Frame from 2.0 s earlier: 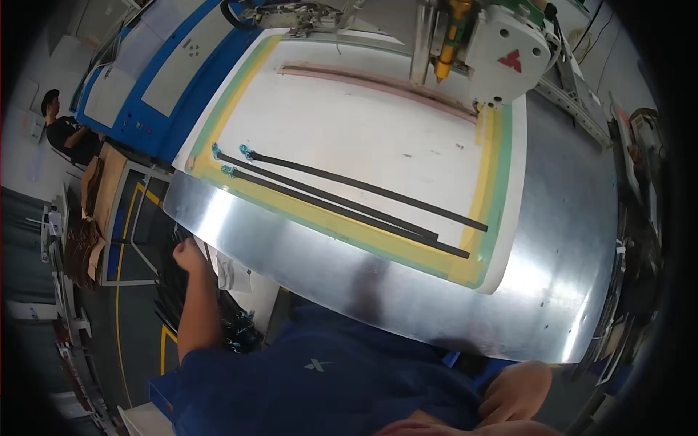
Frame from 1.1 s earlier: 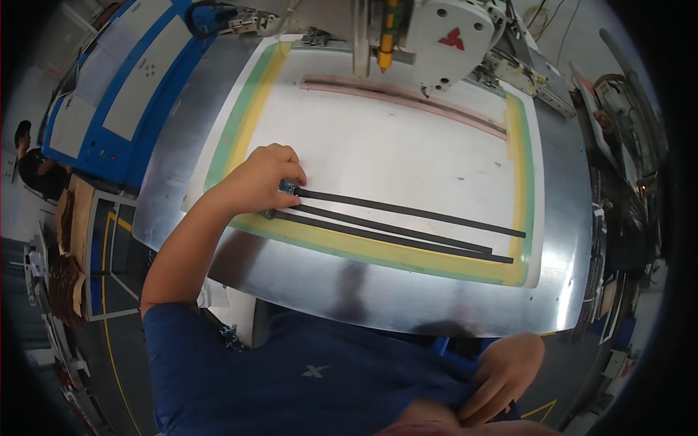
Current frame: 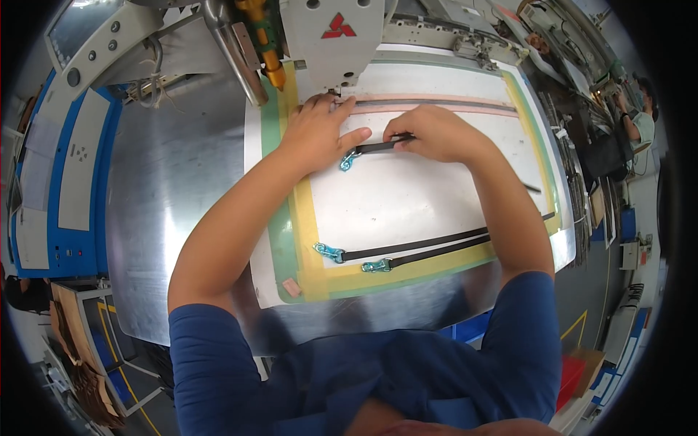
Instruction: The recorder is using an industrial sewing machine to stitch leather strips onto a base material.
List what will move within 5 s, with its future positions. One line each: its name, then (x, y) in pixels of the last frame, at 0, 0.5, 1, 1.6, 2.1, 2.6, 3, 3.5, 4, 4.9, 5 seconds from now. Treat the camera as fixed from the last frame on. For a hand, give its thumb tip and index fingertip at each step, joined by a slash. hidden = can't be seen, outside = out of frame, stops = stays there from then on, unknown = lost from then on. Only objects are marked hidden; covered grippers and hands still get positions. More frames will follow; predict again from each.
black strap with teal clasp: (447, 144) (432, 98) (437, 96) (435, 97) (449, 100) (428, 102) (432, 103) (418, 102) (437, 97) stops
small black thread snips: (404, 137) (376, 109) (374, 113) (369, 114) hidden hidden hidden hidden (369, 122) (364, 124) (362, 124)
left hand: (360, 132)/(343, 101) (324, 118)/(330, 107) (322, 115)/(335, 106) (318, 119)/(334, 107) (317, 116)/(334, 104) (314, 118)/(334, 104) (312, 121)/(332, 106) (316, 120)/(335, 104) (319, 128)/(323, 111) (338, 130)/(330, 105) (339, 129)/(330, 105)
right hand: (401, 148)/(393, 140) (381, 110)/(363, 103) (386, 109)/(358, 103) (376, 110)/(354, 108) (361, 103)/(377, 86) (492, 110)/(511, 99) (520, 116)/(523, 115) (459, 103)/(458, 103) (375, 127)/(365, 108) stops

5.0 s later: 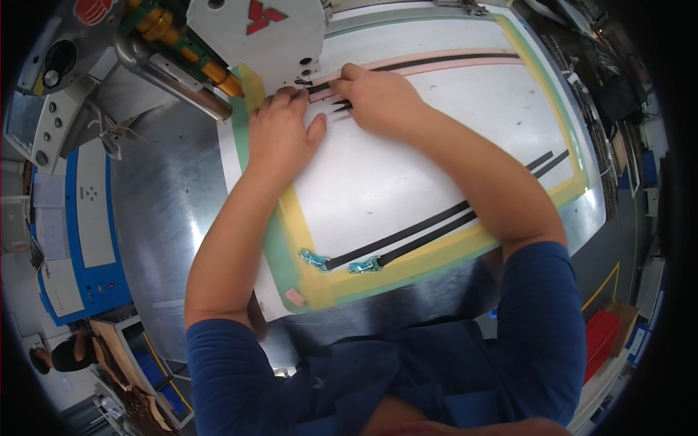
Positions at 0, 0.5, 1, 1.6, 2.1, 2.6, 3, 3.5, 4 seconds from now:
black strap with teal clasp: (409, 64) (408, 63) (410, 64) (411, 64) (410, 64) (402, 64) (365, 73) (337, 80) (314, 89)
small black thread snips: (344, 106) (342, 102) (341, 105) (343, 105) (381, 89) (370, 91) (397, 83) (365, 94) (385, 87)
left hand: (317, 118)/(303, 93) (321, 111)/(305, 92) (323, 112)/(307, 94) (325, 113)/(314, 94) (317, 113)/(308, 94) (346, 116)/(321, 90) (325, 123)/(300, 98) (331, 125)/(308, 97) (325, 128)/(294, 103)
right hand: (356, 104)/(340, 91) (353, 98)/(346, 95) (357, 99)/(344, 90) (353, 100)/(347, 94) (393, 87)/(370, 77) (388, 88)/(364, 80) (413, 81)/(390, 72) (382, 91)/(362, 78) (400, 85)/(376, 75)

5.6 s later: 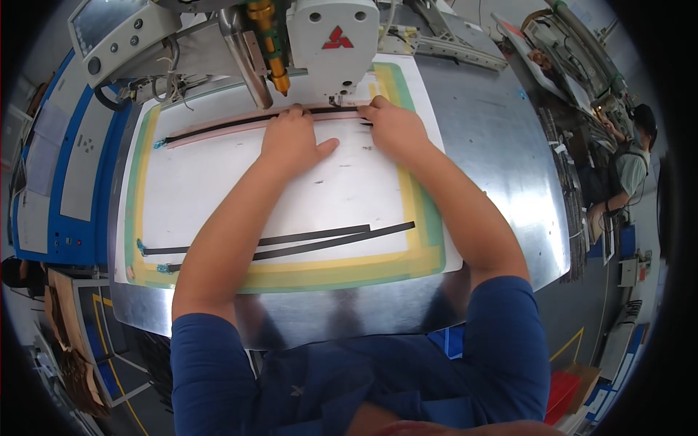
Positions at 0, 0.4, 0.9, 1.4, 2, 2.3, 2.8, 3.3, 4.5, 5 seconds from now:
black strap with teal clasp: (265, 118) (249, 119) (235, 121) (254, 117) (270, 114) (268, 115) (288, 112) (339, 106) (413, 104) (411, 105)
small black thread snips: (368, 123) (359, 124) (348, 128) (370, 123) (381, 121) (386, 121) (395, 119) (434, 115) (374, 117) (360, 124)
left hand: (328, 144)/(312, 118) (333, 144)/(318, 113) (334, 146)/(317, 113) (217, 145)/(212, 128) (225, 143)/(218, 125) (226, 143)/(218, 125) (254, 139)/(243, 120) (259, 147)/(253, 122) (327, 129)/(320, 102) (330, 132)/(322, 106)
right hand: (385, 124)/(366, 115) (369, 127)/(356, 116) (354, 134)/(341, 115) (377, 125)/(365, 110) (386, 121)/(376, 106) (384, 118)/(373, 104) (393, 123)/(390, 109) (433, 119)/(433, 110) (382, 121)/(378, 111) (372, 127)/(359, 113)

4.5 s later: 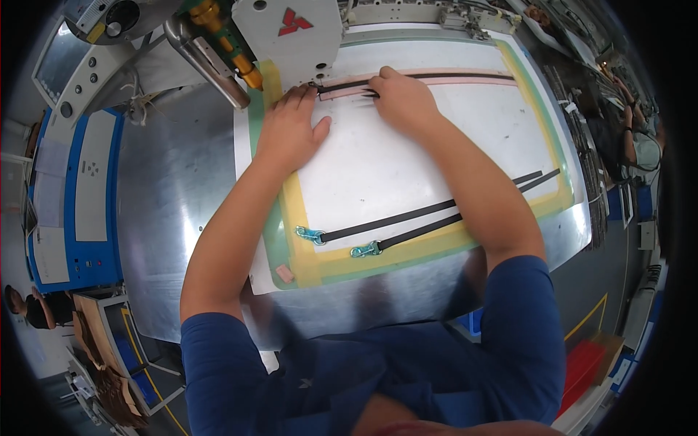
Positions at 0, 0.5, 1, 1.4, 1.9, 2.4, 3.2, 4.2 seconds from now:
black strap with teal clasp: (412, 76) (409, 77) (413, 77) (409, 77) (409, 76) (417, 78) (401, 79) (344, 83)
small black thread snips: (372, 95) (358, 105) (358, 103) (360, 102) (356, 101) (359, 101) (376, 95) (377, 91)
right hand: (381, 98)/(375, 89) (371, 106)/(355, 93) (369, 104)/(351, 91) (370, 105)/(353, 90) (367, 104)/(351, 87) (372, 101)/(358, 90) (391, 97)/(379, 87) (393, 94)/(380, 87)

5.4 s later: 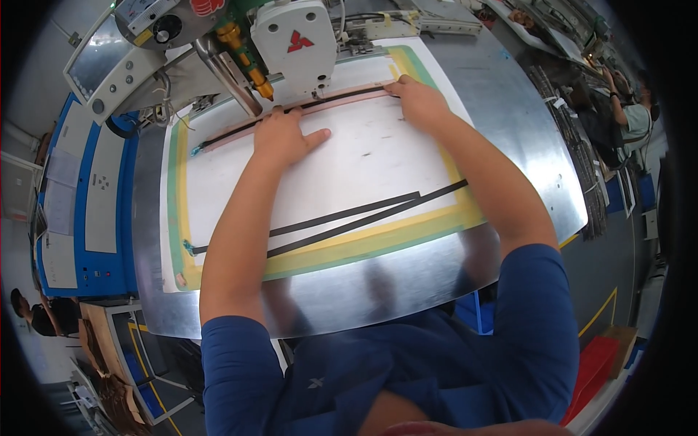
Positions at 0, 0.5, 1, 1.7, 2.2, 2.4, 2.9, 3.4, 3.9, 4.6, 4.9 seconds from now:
black strap with teal clasp: (289, 109) (269, 117) (254, 124) (232, 133) (242, 131) (245, 131) (229, 162) (240, 216) (241, 219) (552, 128) (643, 203)
black strap with teal clasp: (297, 227) (297, 227) (297, 227) (297, 227) (297, 227) (297, 227) (297, 227) (297, 227) (297, 227) (305, 245) (300, 245)
small black thread snips: hidden hidden (352, 114) (348, 122) (355, 119) (356, 119) (354, 121) (319, 118) (316, 150) hidden hidden
left hand: (324, 135)/(300, 112) (330, 131)/(306, 109) (337, 135)/(313, 108) (333, 138)/(312, 107) (189, 152)/(182, 151) (172, 161)/(161, 161) (140, 222)/(145, 240) (165, 306)/(173, 322) (165, 290)/(171, 305) (203, 247)/(202, 233) (201, 245)/(201, 236)
right hand: (407, 98)/(390, 89) (383, 102)/(369, 94) (364, 112)/(351, 100) (358, 126)/(342, 117) (357, 121)/(346, 112) (356, 121)/(347, 113) (355, 127)/(351, 110) (334, 121)/(325, 116) (317, 164)/(311, 149) unknown

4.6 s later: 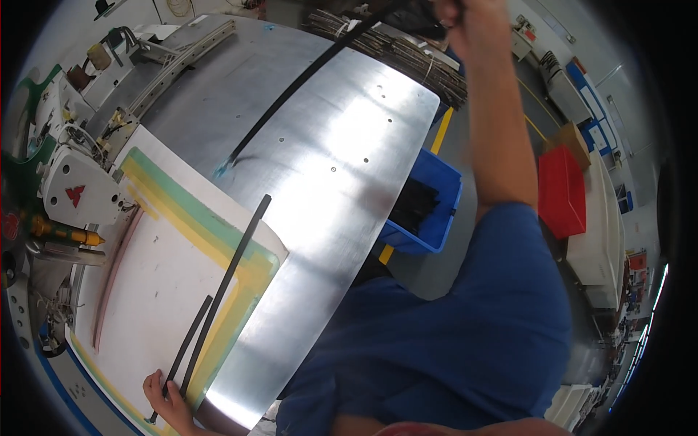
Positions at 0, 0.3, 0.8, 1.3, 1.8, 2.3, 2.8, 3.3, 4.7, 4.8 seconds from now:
black strap with teal clasp: (320, 62) (480, 40) (470, 132) hidden hidden hidden hidden hidden hidden hidden
black strap with teal clasp: (183, 349) (181, 349) (164, 344) (153, 339) (168, 306) (179, 279) (190, 243) (214, 192) (189, 140) (189, 140)
small black thread snips: hidden hidden hidden hidden (266, 196) (229, 208) (215, 202) (195, 231) (166, 191) (166, 190)
left hand: (166, 384)/(156, 375) (165, 383)/(158, 377) (155, 380)/(153, 379) (149, 381)/(144, 376) (172, 342)/(158, 336) (169, 337)/(155, 329) (172, 310)/(159, 296) (174, 259)/(160, 247) (147, 227)/(147, 212) (147, 227)/(147, 212)
right hand: outside (556, 6)/(555, 13) (503, 86)/(507, 89) (514, 131)/(514, 135) (247, 205)/(227, 189) (224, 213)/(216, 210) (215, 206)/(204, 199) (201, 233)/(187, 233) (169, 180)/(158, 195) (169, 180)/(158, 195)

